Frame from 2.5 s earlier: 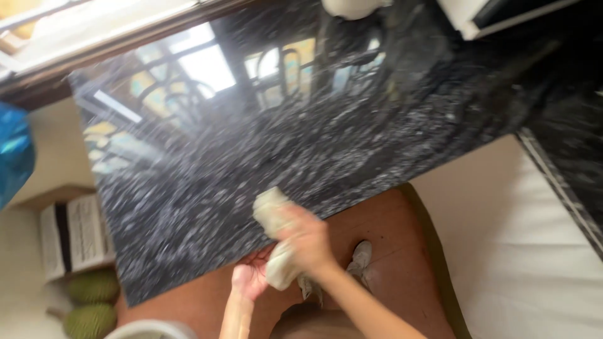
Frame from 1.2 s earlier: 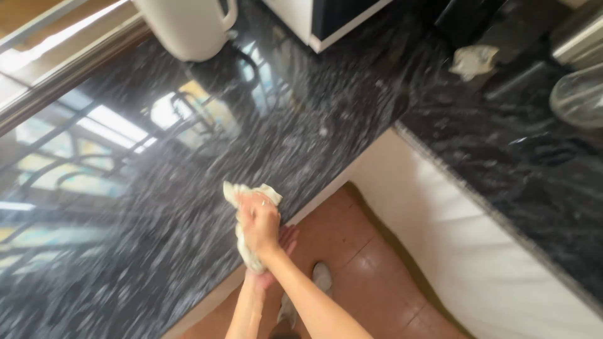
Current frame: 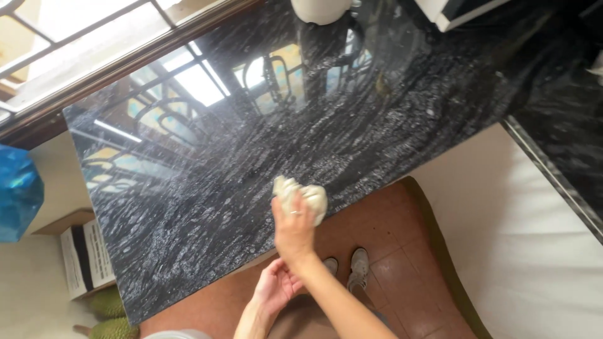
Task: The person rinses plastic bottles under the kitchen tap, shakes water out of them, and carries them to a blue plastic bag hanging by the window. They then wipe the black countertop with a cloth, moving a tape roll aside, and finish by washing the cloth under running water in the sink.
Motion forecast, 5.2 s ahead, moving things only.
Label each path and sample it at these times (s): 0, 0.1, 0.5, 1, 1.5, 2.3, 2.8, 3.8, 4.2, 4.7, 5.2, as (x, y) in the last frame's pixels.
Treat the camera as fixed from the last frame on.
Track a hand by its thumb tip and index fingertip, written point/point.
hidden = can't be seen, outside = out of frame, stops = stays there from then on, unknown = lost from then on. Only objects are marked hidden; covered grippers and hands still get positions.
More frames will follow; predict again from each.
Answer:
white cloth: (301, 198) (290, 211) (317, 257) (245, 232) (392, 242) outside outside outside outside outside outside
left hand: (284, 258)/(301, 258) (280, 258)/(298, 255) (288, 249)/(330, 237) (279, 219)/(258, 206) (420, 241)/(415, 229) outside outside outside outside outside outside
right hand: (283, 217)/(277, 197) (271, 228)/(267, 206) (327, 261)/(322, 238) (349, 289)/(342, 280) outside outside outside outside outside outside outside

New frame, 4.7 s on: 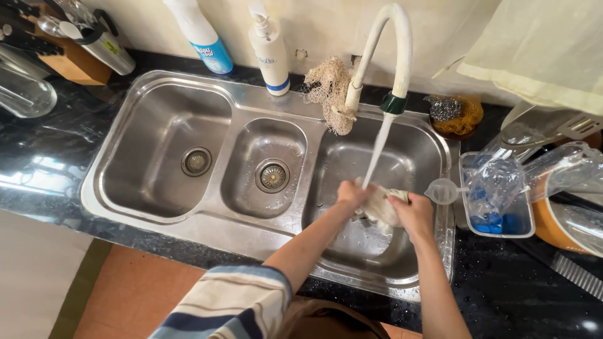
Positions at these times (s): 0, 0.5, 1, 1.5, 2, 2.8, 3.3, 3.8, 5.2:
white cloth: (380, 205) (336, 200) (359, 212) (393, 220) (347, 196) (367, 185) (355, 181) (348, 195) (339, 164)
left hand: (374, 186)/(363, 185) (319, 193)/(321, 182) (346, 196)/(338, 182) (357, 192)/(358, 189) (350, 172)/(347, 175) (338, 175)/(346, 167) (354, 142)/(342, 145) (357, 160)/(365, 167) (343, 149)/(348, 138)
right hand: (392, 200)/(394, 200) (356, 188)/(360, 190) (377, 199)/(375, 196) (437, 230)/(441, 221) (337, 211)/(342, 200) (388, 169)/(394, 161) (396, 161)/(395, 162) (342, 204)/(371, 159) (349, 193)/(351, 187)

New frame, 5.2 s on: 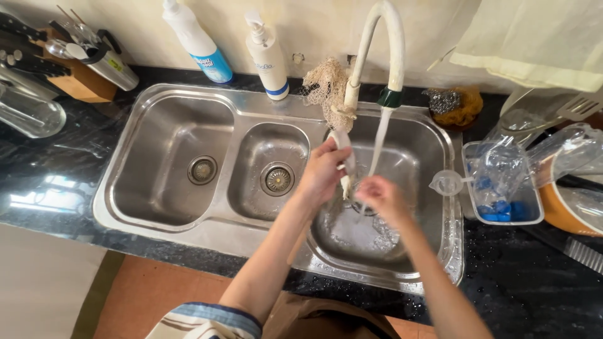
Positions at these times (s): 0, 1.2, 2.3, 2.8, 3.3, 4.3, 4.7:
white cloth: (344, 165) (347, 167) (341, 141) (330, 156) (368, 179) (380, 210) (385, 184)
left hand: (347, 149)/(351, 138) (352, 151)/(351, 130) (354, 158)/(351, 126) (341, 157)/(340, 127) (373, 193)/(377, 190) (372, 137)/(346, 102) (373, 196)/(378, 188)
right hand: (355, 193)/(357, 187) (361, 203)/(364, 203) (338, 211)/(346, 201) (357, 211)/(356, 210) (344, 190)/(362, 151) (384, 217)/(385, 194) (396, 196)/(405, 159)

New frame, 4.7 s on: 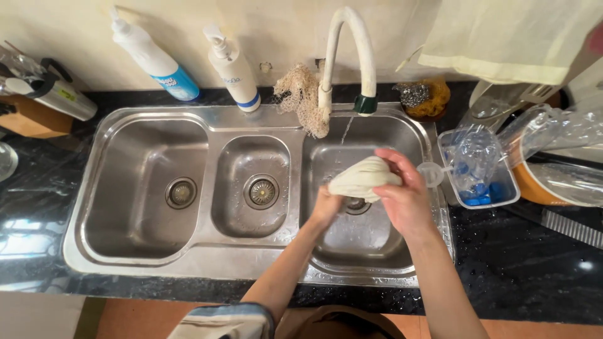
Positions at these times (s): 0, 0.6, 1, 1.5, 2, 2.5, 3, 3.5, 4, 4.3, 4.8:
white cloth: (364, 179) (348, 197) (319, 208) (332, 217) (329, 213) (328, 204) (328, 206) (334, 207) (333, 208) (333, 207) (352, 196)
long grater with black handle: (558, 222) (558, 222) (558, 222) (558, 222) (585, 241) (600, 142) outside outside (573, 33) (596, 34) (573, 47)
left hand: (355, 192)/(358, 183) (343, 207)/(367, 186) (314, 220)/(328, 191) (333, 221)/(338, 207) (331, 217)/(333, 205) (331, 209)/(331, 200) (331, 208)/(330, 195) (334, 211)/(333, 199) (336, 212)/(337, 200) (336, 211)/(337, 200) (351, 206)/(356, 182)
right hand: (376, 191)/(379, 153) (334, 223)/(340, 189) (323, 213)/(322, 195) (433, 233)/(432, 219) (513, 236)/(517, 211) (558, 101)/(585, 74) outside unknown

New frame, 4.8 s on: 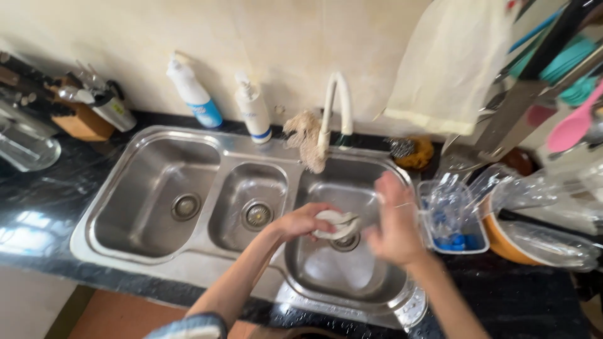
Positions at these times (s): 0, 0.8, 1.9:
left hand: (333, 232)/(342, 213) (329, 213)/(355, 230) (348, 205)/(337, 220)
right hand: (374, 225)/(391, 175) (336, 206)/(333, 196) (352, 212)/(344, 190)

